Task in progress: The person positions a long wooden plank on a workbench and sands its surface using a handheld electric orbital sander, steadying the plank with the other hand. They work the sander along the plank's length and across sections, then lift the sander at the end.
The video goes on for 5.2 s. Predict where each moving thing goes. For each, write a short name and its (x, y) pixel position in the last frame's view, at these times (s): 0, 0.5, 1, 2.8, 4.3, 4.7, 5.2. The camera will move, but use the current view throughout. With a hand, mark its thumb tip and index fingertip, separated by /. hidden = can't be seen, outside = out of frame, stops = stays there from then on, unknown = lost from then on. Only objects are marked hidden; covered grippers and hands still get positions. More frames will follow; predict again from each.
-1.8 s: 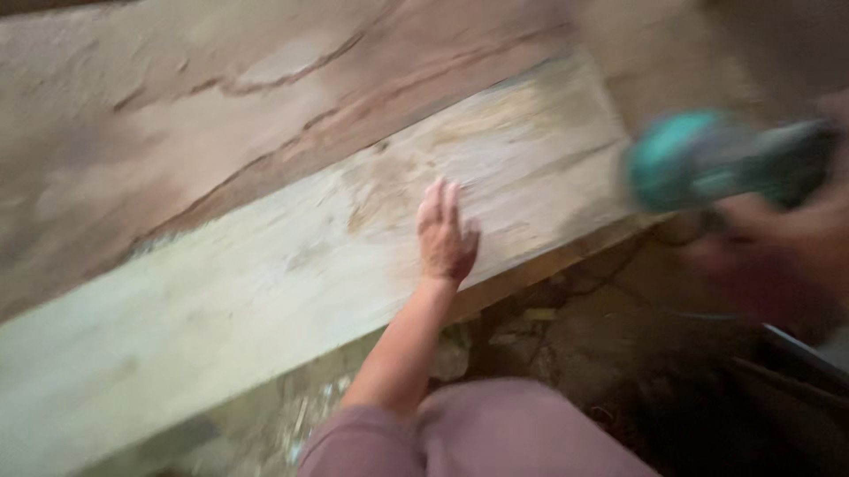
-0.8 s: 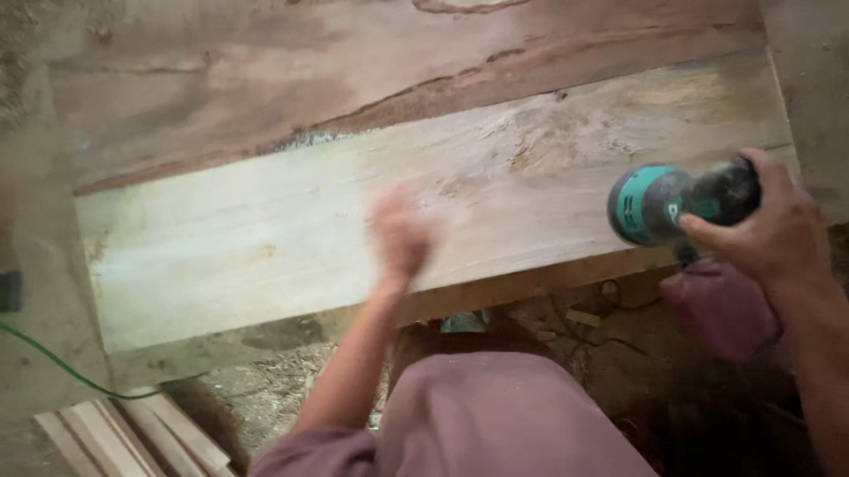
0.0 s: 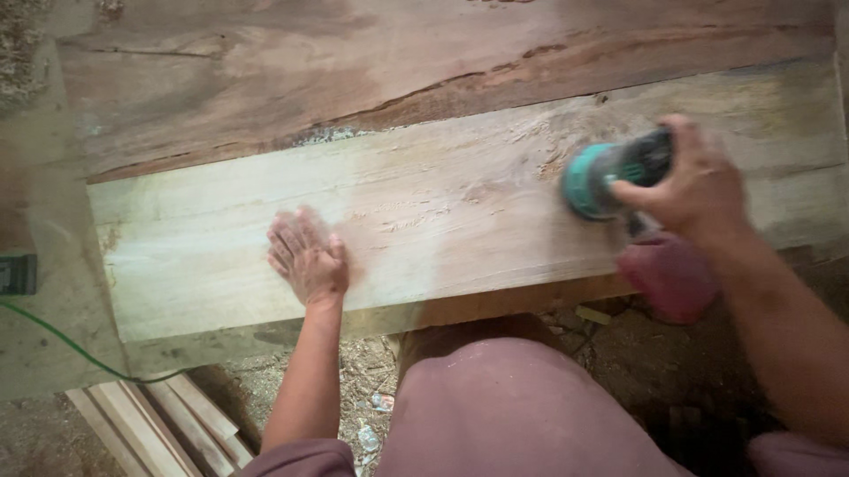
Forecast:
teal and black orbital sander with red dust bag: (613, 178) (635, 132) (622, 136) (731, 142) (599, 145) (579, 148) (571, 159)
left hand: (333, 236)/(294, 209) (275, 263)/(229, 246) (277, 262)/(228, 245) (275, 258)/(227, 240) (282, 253)/(232, 234) stops
right hand: (618, 193)/(670, 123) (642, 132)/(701, 70) (627, 149)/(684, 75) (730, 142)/(789, 101) (613, 151)/(663, 90) (591, 161)/(634, 87) (583, 175)/(621, 102)

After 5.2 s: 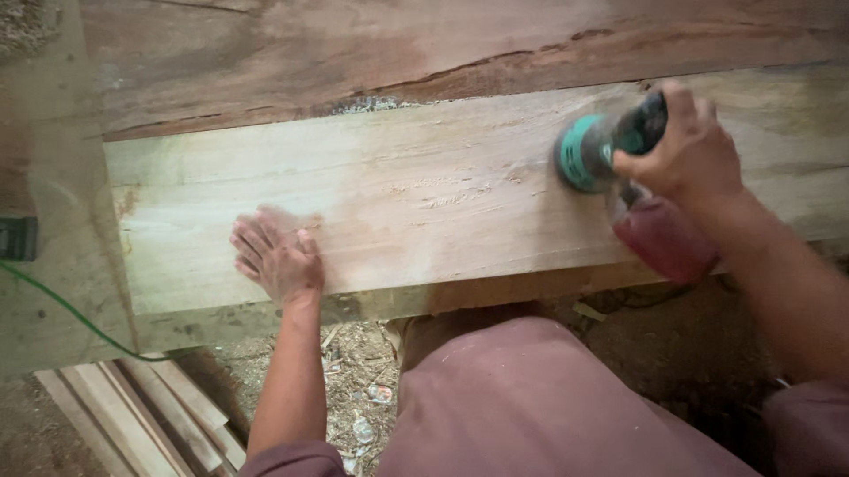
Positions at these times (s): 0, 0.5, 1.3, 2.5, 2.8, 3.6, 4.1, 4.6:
teal and black orbital sander with red dust bag: (610, 146) (693, 91) (483, 174) (760, 199) (729, 209) (771, 226) outside outside
left hand: (304, 232)/(252, 211) (303, 232)/(253, 210) (283, 230)/(239, 217) (266, 227)/(217, 211) (305, 209)/(254, 194) (336, 197)/(281, 175) (332, 201)/(275, 180) (325, 201)/(268, 180)
right hand: (621, 162)/(667, 89) (704, 86)/(763, 21) (490, 204)/(499, 113) (774, 204)/(846, 180) (733, 223)/(812, 182) (766, 246)/(835, 215) outside outside

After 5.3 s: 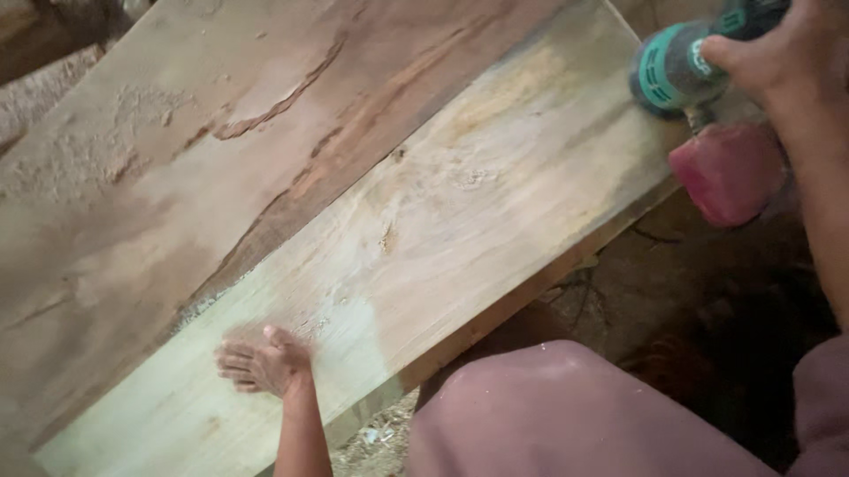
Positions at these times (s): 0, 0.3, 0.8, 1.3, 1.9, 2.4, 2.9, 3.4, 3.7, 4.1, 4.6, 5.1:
teal and black orbital sander with red dust bag: (700, 58) (651, 47) outside outside (373, 24) outside outside (319, 56) (235, 138) (277, 104) (418, 2) (374, 30)
left hand: (271, 327)/(222, 348) (270, 326)/(222, 347) (262, 318)/(213, 332) (248, 294)/(200, 311) (249, 290)/(199, 307) (255, 292)/(204, 309) (265, 285)/(214, 303) (281, 282)/(235, 290) (213, 347)/(169, 360) (203, 356)/(158, 373) (192, 366)/(147, 383) (194, 364)/(151, 380)
right hand: (707, 57)/(768, 1) (676, 42)/outside outside outside (366, 29)/outside outside outside (314, 47)/outside (229, 135)/(213, 56) (267, 101)/(266, 16) outside (370, 17)/outside

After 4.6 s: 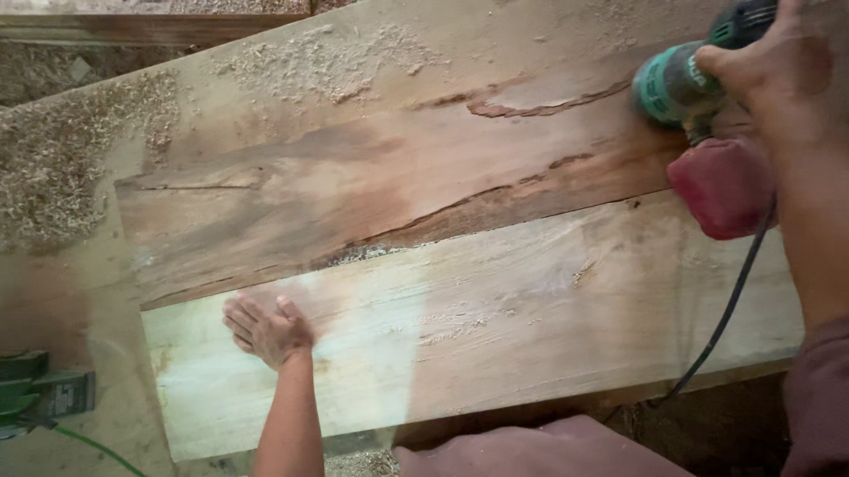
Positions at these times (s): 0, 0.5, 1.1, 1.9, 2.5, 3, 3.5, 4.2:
teal and black orbital sander with red dust bag: (692, 74) (644, 81) (534, 100) (528, 98) (475, 108) (663, 76) (787, 116) (757, 117)
left hand: (283, 299)/(236, 295) (287, 297)/(241, 294) (300, 293)/(251, 291) (299, 295)/(252, 292) (285, 296)/(236, 291) (267, 304)/(219, 299) (554, 165)/(543, 123) (575, 143)/(564, 98)
right hand: (707, 63)/(777, 1) (652, 69)/(718, 3) (538, 97)/(588, 17) (528, 93)/(578, 11) (461, 108)/(503, 32) (663, 62)/(710, 41) (763, 105)/(798, 98) (766, 108)/(805, 99)

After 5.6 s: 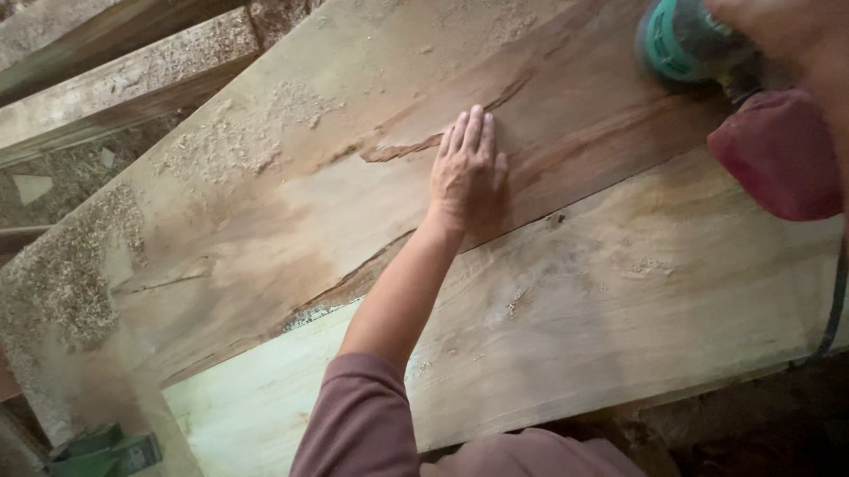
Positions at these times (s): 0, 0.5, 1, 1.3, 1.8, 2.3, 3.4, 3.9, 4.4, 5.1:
teal and black orbital sander with red dust bag: (703, 33) (654, 14) outside (604, 17) (409, 122) (315, 180) (196, 268) (367, 144) (384, 130) (217, 225)
left hand: (501, 156)/(486, 114) (322, 265)/(296, 240) (312, 290)/(275, 270) (319, 286)/(282, 265) (323, 281)/(292, 263) (242, 406)/(224, 411) (245, 405)/(241, 404) (247, 402)/(240, 403) (246, 400)/(234, 402) (261, 400)/(249, 391)
right hand: outside outside outside (599, 7)/outside (399, 112)/(400, 31) (309, 174)/(287, 114) (183, 277)/(158, 213) (355, 134)/(372, 86) (355, 122)/(365, 81) (204, 221)/(188, 176)

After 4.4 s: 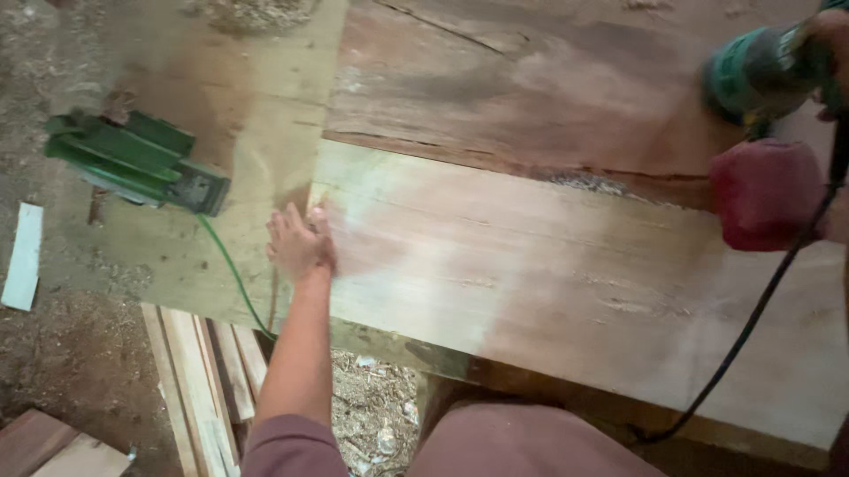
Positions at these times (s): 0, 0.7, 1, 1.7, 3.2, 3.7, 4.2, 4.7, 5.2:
teal and black orbital sander with red dust bag: (772, 66) (510, 10) outside outside (400, 65) (435, 84) (353, 106) (416, 114) (400, 109)
left hand: (319, 212)/(289, 205) (354, 224)/(340, 205) (364, 226)/(347, 207) (367, 229)/(350, 207) (369, 221)/(351, 202) (369, 221)/(352, 202) (349, 223)/(325, 196) (353, 223)/(333, 200) (332, 222)/(318, 198)
right hand: (771, 34)/(818, 5) outside outside outside (393, 70)/(434, 11) (431, 87)/(474, 24) (347, 116)/(386, 51) (411, 121)/(451, 66) (380, 117)/(440, 65)

